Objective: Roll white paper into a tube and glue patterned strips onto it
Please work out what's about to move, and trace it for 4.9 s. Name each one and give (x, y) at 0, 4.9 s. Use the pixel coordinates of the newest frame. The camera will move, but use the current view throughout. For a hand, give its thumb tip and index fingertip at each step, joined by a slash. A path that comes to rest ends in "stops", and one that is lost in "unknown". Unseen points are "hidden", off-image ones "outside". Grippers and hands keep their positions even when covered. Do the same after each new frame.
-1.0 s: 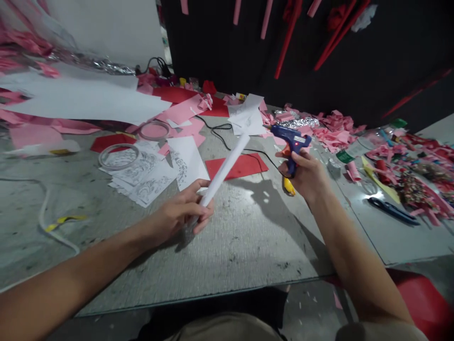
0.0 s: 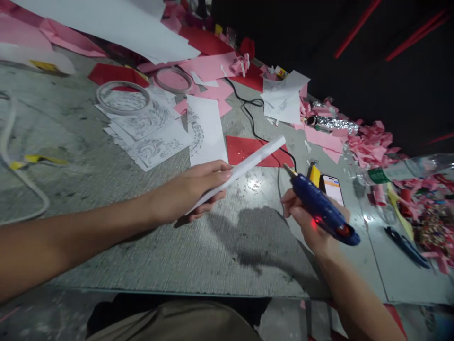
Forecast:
white paper tube: (233, 176) (242, 189)
left hand: (236, 174)/(235, 184) (237, 187)/(247, 173)

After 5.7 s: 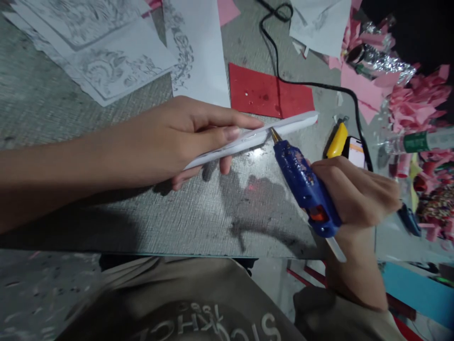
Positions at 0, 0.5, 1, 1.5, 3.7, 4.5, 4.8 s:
white paper tube: (248, 140) (243, 138) (243, 136) (243, 122) (253, 176) stops
blue hot glue gun: (305, 186) (298, 183) (294, 184) (329, 168) (306, 124) stops
left hand: (239, 134)/(256, 120) (236, 130)/(250, 118) (233, 129)/(242, 120) (242, 142)/(244, 106) (237, 183)/(249, 174) (237, 183)/(254, 169) (235, 184)/(247, 172)
right hand: (307, 171)/(310, 187) (307, 169)/(309, 186) (300, 171)/(311, 186) (330, 163)/(331, 172) (271, 188)/(264, 162) (272, 188)/(260, 162) (272, 189)/(260, 172)

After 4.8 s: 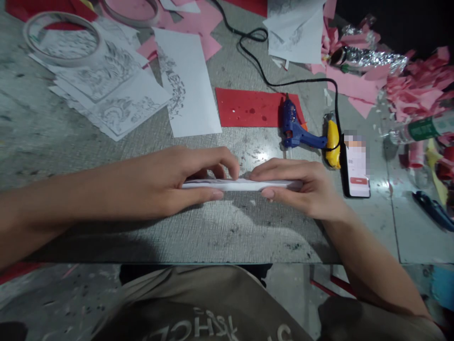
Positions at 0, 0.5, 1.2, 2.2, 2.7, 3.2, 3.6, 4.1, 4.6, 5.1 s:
white paper tube: (243, 185) (242, 184) (243, 184) (243, 182) (241, 172) (242, 170) (244, 173) (241, 187) (241, 191) (240, 191)
left hand: (226, 193)/(239, 181) (227, 191)/(234, 181) (227, 192)/(244, 176) (225, 191)/(241, 172) (225, 183)/(240, 153) (229, 183)/(242, 152) (227, 188)/(239, 162) (223, 196)/(234, 188) stops
right hand: (262, 194)/(248, 180) (263, 193)/(250, 180) (262, 194)/(250, 180) (265, 195)/(254, 175) (353, 153)/(401, 111) (340, 158)/(376, 121) (346, 155)/(382, 122) (251, 198)/(244, 185) (257, 197)/(244, 195) (260, 198)/(246, 196)

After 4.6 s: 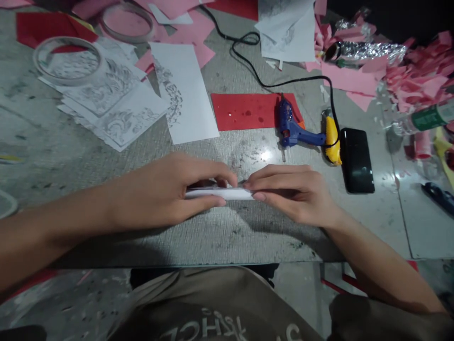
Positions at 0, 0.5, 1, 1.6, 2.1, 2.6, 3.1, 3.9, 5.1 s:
left hand: (225, 200)/(236, 191) (225, 202)/(235, 193) (226, 203)/(234, 193) (226, 194)/(232, 191) (226, 196)/(237, 194) (225, 197)/(236, 194) (223, 198)/(242, 198) (222, 199)/(239, 194) (227, 184)/(225, 185)
right hand: (256, 198)/(243, 196) (258, 199)/(245, 198) (258, 208)/(242, 200) (261, 203)/(245, 194) (261, 204)/(240, 192) (261, 204)/(240, 182) (261, 208)/(242, 196) (261, 210)/(243, 195) (261, 206)/(245, 198)

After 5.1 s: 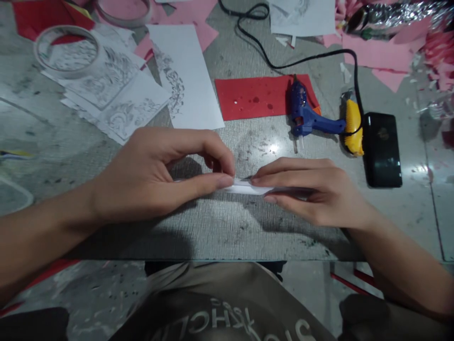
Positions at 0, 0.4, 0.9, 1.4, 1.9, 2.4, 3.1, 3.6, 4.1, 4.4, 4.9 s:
left hand: (232, 178)/(230, 179) (230, 172)/(231, 178) (227, 173)/(228, 180) (227, 171)/(222, 179) (227, 174)/(223, 181) (230, 179)/(223, 181) (224, 177)/(222, 183) (222, 170)/(223, 179) (233, 180)/(234, 179) (236, 190)/(235, 189) (235, 185)/(233, 195)
right hand: (270, 201)/(253, 193) (270, 198)/(252, 191) (270, 198)/(252, 191) (270, 197)/(252, 191) (270, 198)/(252, 190) (270, 199)/(252, 191) (270, 199)/(251, 189) (271, 198)/(252, 189) (269, 199)/(249, 191) (263, 201)/(240, 191) (261, 203)/(244, 192)

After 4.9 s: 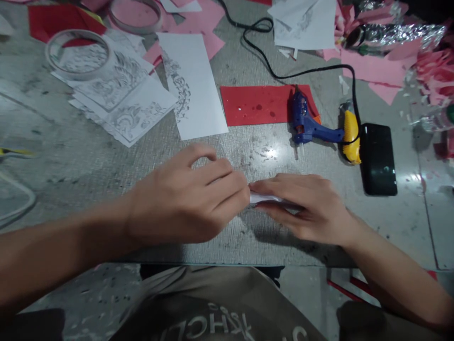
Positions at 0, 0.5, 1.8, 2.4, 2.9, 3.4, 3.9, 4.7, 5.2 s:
white paper tube: (252, 197) (244, 188) (244, 193) (256, 188) (249, 198) (239, 195) (256, 195) (235, 193) (267, 179)
left hand: (238, 189)/(236, 199) (220, 162)/(215, 178) (238, 189)/(245, 182) (245, 189)/(246, 191) (245, 192)/(243, 201) (230, 188)/(217, 200) (236, 171)/(230, 182) (229, 148)/(212, 182) (233, 162)/(233, 175)
right hand: (263, 208)/(246, 197) (264, 202)/(250, 194) (264, 204)/(249, 194) (305, 182)/(291, 123) (256, 187)/(251, 171) (234, 187)/(235, 156) (259, 190)/(241, 146) (251, 194)/(238, 158) (256, 191)/(250, 173)

